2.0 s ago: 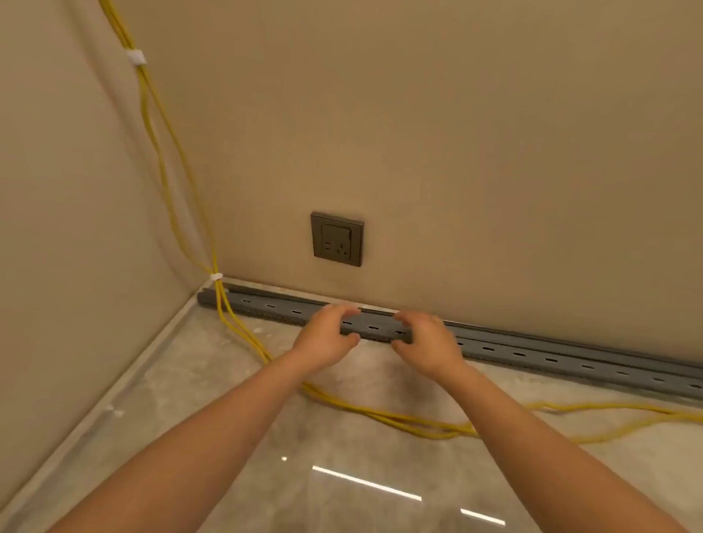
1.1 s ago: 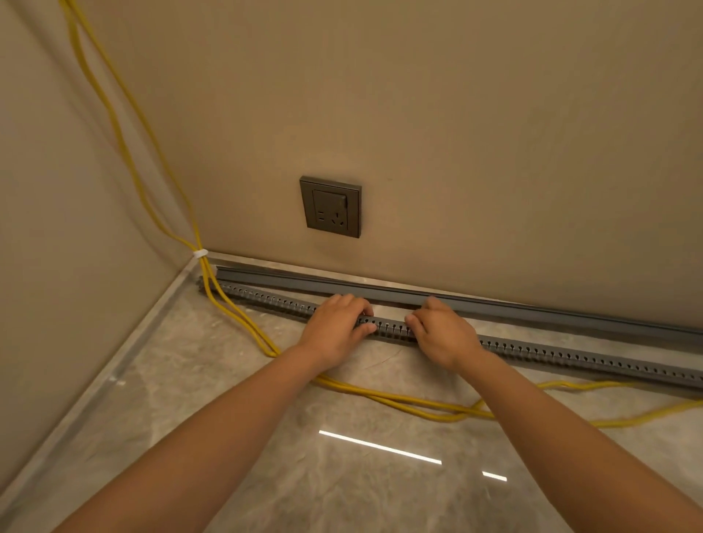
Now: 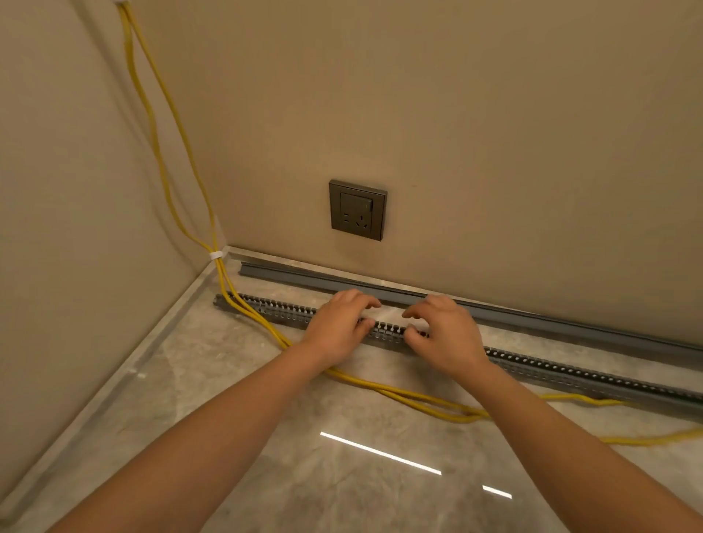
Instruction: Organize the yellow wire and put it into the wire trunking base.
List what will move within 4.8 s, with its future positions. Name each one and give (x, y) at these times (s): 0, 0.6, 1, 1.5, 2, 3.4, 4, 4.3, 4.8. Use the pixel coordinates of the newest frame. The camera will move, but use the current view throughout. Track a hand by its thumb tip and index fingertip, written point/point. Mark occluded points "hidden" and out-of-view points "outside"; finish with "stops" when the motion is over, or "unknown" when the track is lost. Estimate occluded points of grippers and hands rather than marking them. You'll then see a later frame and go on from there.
gray slotted wire trunking base: (467, 355) (440, 348) stops
yellow wire: (341, 376) (317, 367) (302, 339) (296, 345) (280, 296) (270, 312) (263, 310) (269, 312) (278, 311)
left hand: (375, 316)/(380, 299) (310, 350)/(312, 340) (301, 344)/(285, 349) (293, 347)/(284, 342) (263, 293)/(268, 290) (250, 309)/(259, 297) (244, 309)/(243, 297) (257, 322)/(258, 311) (255, 312)/(259, 304)
right hand: (408, 324)/(404, 316) (325, 370)/(332, 371) (315, 323)/(329, 345) (314, 329)/(310, 329) (303, 287)/(302, 288) (299, 309)/(293, 311) (295, 311)/(292, 309) stops

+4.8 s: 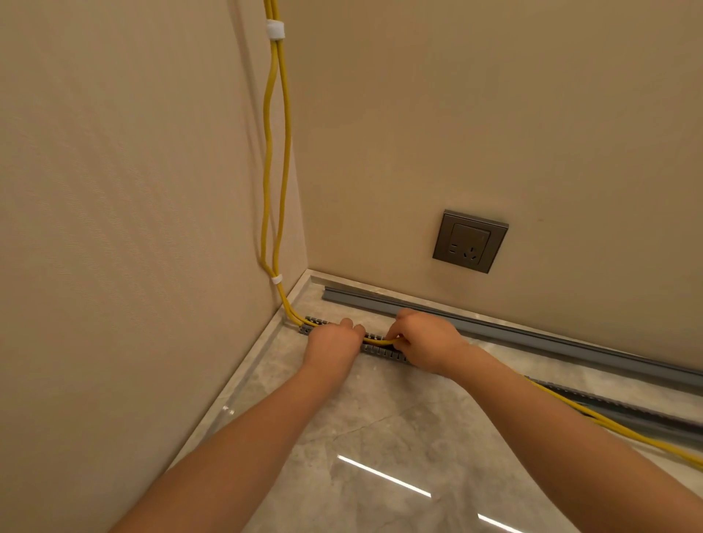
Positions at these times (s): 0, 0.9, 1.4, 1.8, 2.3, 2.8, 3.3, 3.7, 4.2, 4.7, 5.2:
yellow wire: (378, 342) (390, 346) (409, 349) (424, 352) (447, 360) (466, 371) (482, 371) (501, 377) (512, 380) (529, 380) (541, 389)
left hand: (347, 340)/(350, 332) (380, 343)/(378, 336) (377, 344)/(378, 340) (418, 372)/(416, 363) (404, 354)/(410, 351) (413, 364)/(421, 356) (472, 378)/(472, 375) (465, 368)/(467, 364) (465, 372)/(469, 370) (523, 391)/(518, 378) (511, 381)/(513, 379)
right hand: (396, 338)/(384, 334) (403, 339)/(400, 340) (434, 350)/(433, 352) (434, 353)/(427, 351) (463, 353)/(477, 365) (500, 367)/(493, 368) (493, 369)/(491, 365) (523, 369)/(529, 381) (536, 379)/(547, 382) (540, 381)/(552, 383) (556, 383)/(569, 384)

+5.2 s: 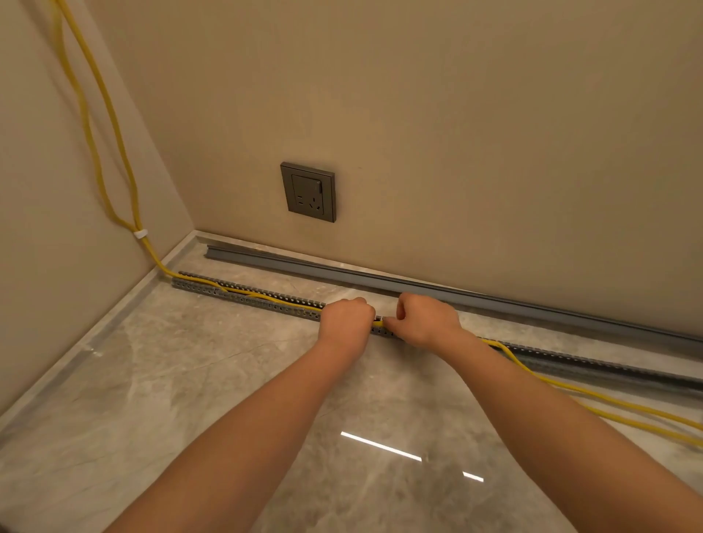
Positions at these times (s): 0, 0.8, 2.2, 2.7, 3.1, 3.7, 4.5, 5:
yellow wire: (378, 323) (404, 328) (450, 335) (449, 336) (463, 337) (489, 345) (499, 348) (510, 348)
left hand: (352, 318)/(359, 317) (359, 325)/(366, 320) (408, 324)/(414, 323) (407, 326)/(415, 326) (450, 343)/(450, 338) (454, 339)/(457, 336) (459, 346)/(462, 342) (504, 354)/(503, 349)
right hand: (387, 317)/(401, 318) (430, 323)/(424, 322) (469, 329)/(468, 331) (477, 331)/(471, 333) (477, 337)/(479, 339) (499, 349)/(497, 342) (532, 347)/(520, 349) (524, 349)/(519, 354)

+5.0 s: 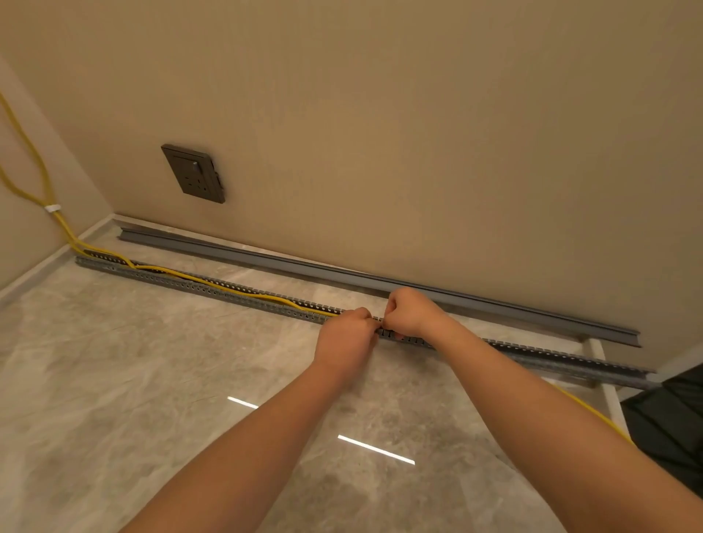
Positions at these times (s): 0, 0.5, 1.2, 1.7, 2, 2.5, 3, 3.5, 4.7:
yellow wire: (379, 323) (388, 324) (406, 328) (416, 332) (419, 334) (445, 339) (445, 337) (401, 331) (423, 336)
left hand: (371, 328)/(375, 324) (368, 323)/(368, 326) (362, 328)/(372, 322) (408, 336)/(412, 330) (405, 337)/(409, 337) (402, 335)/(412, 330) (404, 337)/(412, 334) (463, 352)/(464, 342) (503, 380)/(508, 373)
right hand: (390, 323)/(387, 329) (403, 319)/(399, 332) (431, 330)/(433, 335) (432, 329)/(428, 331) (431, 332)/(433, 331) (471, 329)/(489, 342) (474, 336)/(491, 336) (478, 339)/(480, 340) (538, 348)/(556, 352)

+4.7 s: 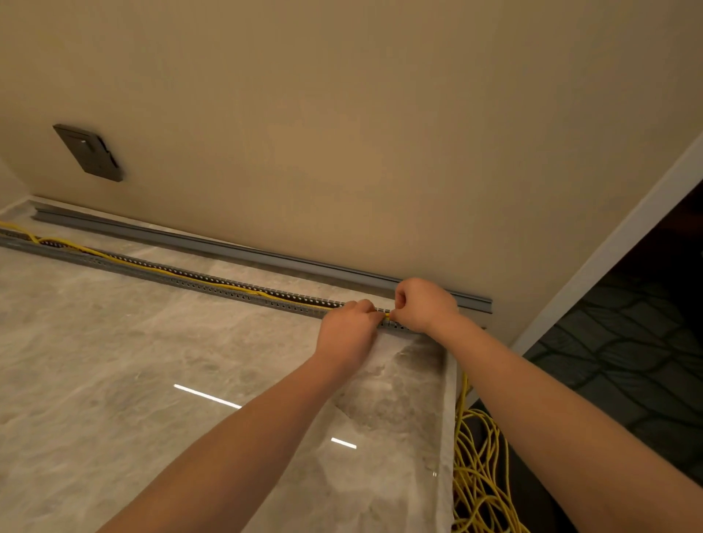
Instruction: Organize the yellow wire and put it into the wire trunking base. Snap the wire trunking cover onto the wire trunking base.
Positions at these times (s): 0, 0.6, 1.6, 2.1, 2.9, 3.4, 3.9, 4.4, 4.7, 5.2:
gray wire trunking cover: (253, 256) (253, 256) (253, 256) (253, 256) (253, 256) (253, 256) (261, 275) (274, 282) (278, 284) (284, 290)
yellow wire: (297, 302) (302, 305) (317, 307) (316, 306) (319, 307) (314, 307) (264, 297) stops
left hand: (365, 341)/(371, 335) (367, 316)/(377, 316) (417, 324)/(423, 316) (408, 319)/(414, 318) (406, 320)/(414, 322) (419, 316)/(421, 316) (420, 299)/(424, 282) (421, 297)/(414, 298) (422, 297)/(413, 296) (425, 310)/(425, 311)
right hand: (395, 311)/(403, 312) (416, 311)/(428, 322) (428, 317)/(436, 317) (425, 315)/(460, 318) (472, 324)/(458, 321) (467, 314)/(460, 319) (454, 309)/(450, 300) (469, 315)/(457, 317) (479, 315)/(463, 307) (469, 345)/(466, 324)

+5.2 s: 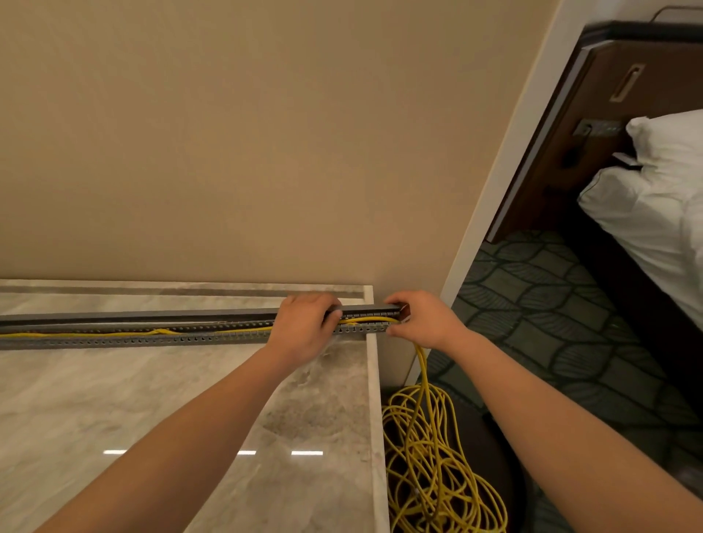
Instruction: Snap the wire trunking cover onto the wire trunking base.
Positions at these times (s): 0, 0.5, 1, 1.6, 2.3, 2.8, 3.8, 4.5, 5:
gray slotted wire trunking base: (192, 335) (196, 341) (202, 350) (208, 358) (182, 344) (193, 346) (216, 340) (144, 375) outside
gray wire trunking cover: (196, 319) (199, 321) (202, 322) (203, 325) (189, 323) (198, 325) (208, 324) (169, 328) (124, 332)
left hand: (339, 306)/(340, 307) (371, 323)/(373, 301) (346, 355)/(364, 318) (349, 344)/(370, 306) (364, 331)/(358, 300) (367, 325)/(370, 299) (363, 333)/(359, 309) (345, 333)/(335, 290) (236, 346)/(221, 304)
right hand: (386, 330)/(380, 310) (384, 327)/(379, 311) (388, 325)/(386, 318) (379, 334)/(377, 316) (367, 301)/(369, 316) (372, 307)/(378, 326) (373, 300)/(381, 320) (368, 293)/(377, 306) (259, 325)/(257, 311)

